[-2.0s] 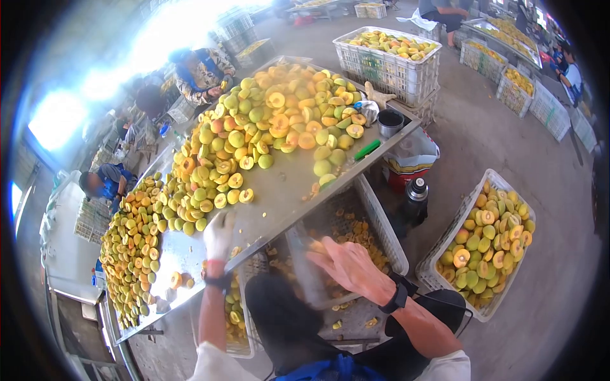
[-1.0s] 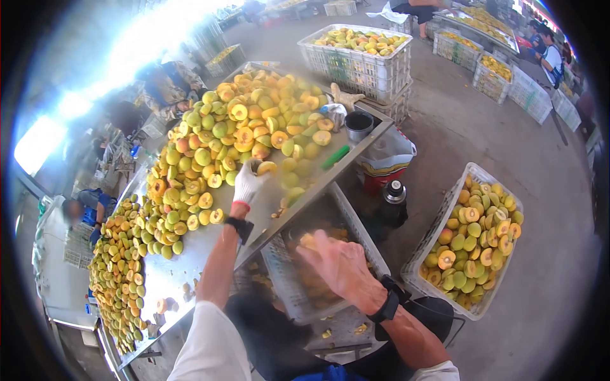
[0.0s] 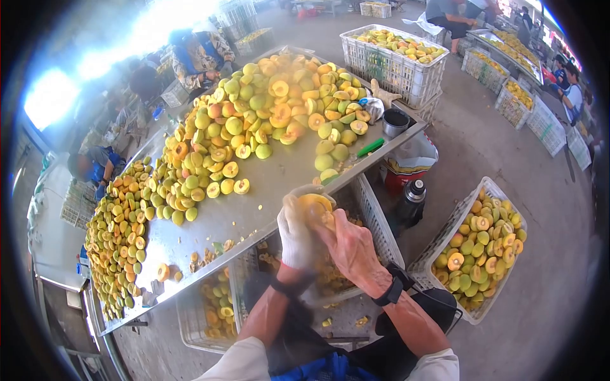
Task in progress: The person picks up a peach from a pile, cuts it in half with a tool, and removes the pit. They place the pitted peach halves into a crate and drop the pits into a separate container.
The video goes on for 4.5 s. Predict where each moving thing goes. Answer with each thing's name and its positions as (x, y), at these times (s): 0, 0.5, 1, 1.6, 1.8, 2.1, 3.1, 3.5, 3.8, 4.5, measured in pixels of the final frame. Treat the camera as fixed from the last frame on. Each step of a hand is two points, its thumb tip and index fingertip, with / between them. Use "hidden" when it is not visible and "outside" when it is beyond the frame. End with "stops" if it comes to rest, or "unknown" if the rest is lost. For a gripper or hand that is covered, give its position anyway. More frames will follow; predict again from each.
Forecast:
pitting tool with wooden handle: (327, 219) (323, 232) (324, 243) (310, 241) (305, 246) (312, 255) (336, 247) (347, 228) (334, 217) (320, 223)
yellow peach half: (315, 207) (312, 219) (328, 230) (300, 219) (246, 235) (195, 297) hidden hidden hidden hidden
yellow peach half: hidden hidden hidden hidden hidden hidden (276, 138) (292, 145) (302, 181) (311, 207)
left hand: (286, 195)/(317, 190) (280, 204)/(316, 203) (311, 206)/(336, 220) (268, 200)/(302, 202) (212, 222)/(246, 215) (186, 285)/(190, 285) (283, 138)/(276, 139) (296, 150)/(288, 144) (306, 191)/(308, 175) (282, 188)/(319, 191)
right hand: (320, 227)/(335, 224) (316, 242)/(330, 240) (324, 251)/(337, 267) (311, 256)/(321, 275) (304, 269)/(317, 270) (316, 268)/(330, 265) (349, 260)/(348, 251) (354, 241)/(358, 234) (333, 231)/(341, 225) (318, 231)/(329, 227)

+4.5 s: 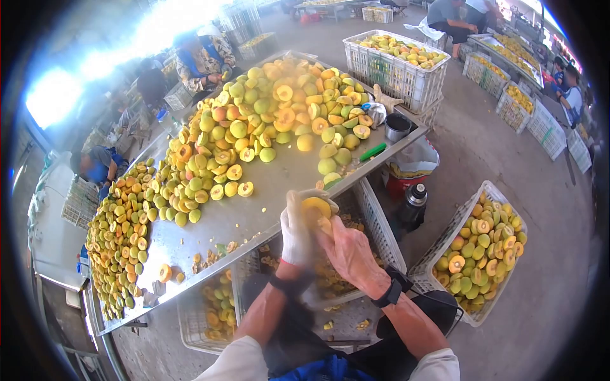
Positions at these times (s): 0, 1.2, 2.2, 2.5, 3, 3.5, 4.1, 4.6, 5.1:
pitting tool with wooden handle: (324, 224) hidden (329, 249) (328, 247) (350, 229) (353, 222) (340, 215) (338, 219) (336, 224)
yellow peach half: (315, 209) (324, 227) hidden hidden hidden hidden hidden hidden hidden
yellow peach half: hidden hidden hidden hidden (324, 144) (328, 195) (326, 201) (322, 206) (329, 219)
left hand: (288, 190)/(324, 193) (304, 204)/(332, 216) (211, 247)/(209, 244) (297, 175)/(293, 170) (328, 150)/(324, 139) (321, 209)/(323, 176) (309, 196)/(324, 181) (301, 188)/(328, 193) (316, 196)/(339, 211)
right hand: (322, 232)/(333, 228) (318, 248)/(336, 271) (327, 257)/(342, 260) (328, 256)/(343, 257) (349, 237)/(363, 239) (347, 229)/(362, 230) (334, 221)/(337, 218) (322, 229)/(327, 225) (327, 237)/(339, 262)

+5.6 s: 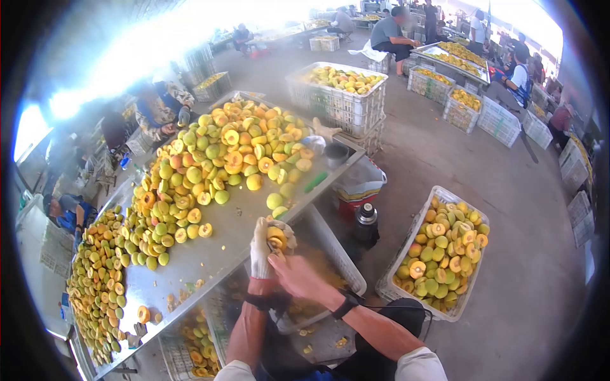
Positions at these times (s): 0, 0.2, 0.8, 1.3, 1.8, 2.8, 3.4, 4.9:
pitting tool with wooden handle: (277, 253) hidden hidden hidden (298, 271) (303, 262) (292, 249) (276, 261)
yellow peach half: (275, 237) (278, 238) (276, 248) (277, 243) (225, 246) hidden hidden hidden
yellow-green peach half: (275, 201) (275, 201) (275, 201) (275, 201) (275, 201) (277, 198) (268, 228) (269, 251)
left hand: (258, 219)/(277, 225) (259, 218)/(279, 226) (263, 229)/(286, 241) (261, 223)/(281, 233) (208, 227)/(230, 231) (282, 201)/(273, 194) (271, 230)/(274, 218) (248, 233)/(269, 237)
right hand: (271, 257)/(279, 278) (275, 254)/(284, 277) (270, 267)/(287, 287) (273, 262)/(286, 283) (296, 279)/(309, 275) (308, 268)/(317, 267) (289, 257)/(299, 253) (272, 268)/(269, 263)

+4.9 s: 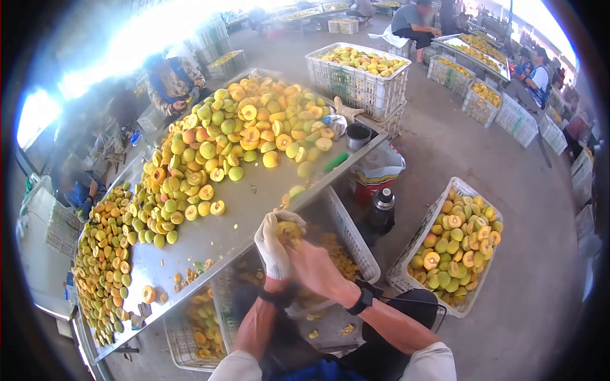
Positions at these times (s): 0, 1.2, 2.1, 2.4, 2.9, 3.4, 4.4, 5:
pitting tool with wooden handle: (295, 244) hidden (308, 232) (299, 243) (305, 229) (313, 220) (308, 221) (304, 223)
yellow-green peach half: (289, 232) (292, 241) (188, 259) hidden hidden hidden hidden hidden
orange-yellow peach half: hidden hidden hidden hidden hidden (263, 157) (277, 190) (289, 210)
left hand: (267, 212)/(290, 218) (282, 220)/(301, 232) (174, 241)/(190, 243) (168, 269)/(169, 269) (273, 165)/(261, 161) (268, 160)/(255, 153) (274, 189)/(287, 181) (267, 195)/(295, 196)
right hand: (290, 251)/(287, 245) (285, 259)/(304, 280) (303, 240)/(311, 258) (296, 251)/(304, 255) (303, 233)/(311, 241) (311, 226)/(319, 232) (304, 231)/(317, 233) (300, 231)/(312, 229)

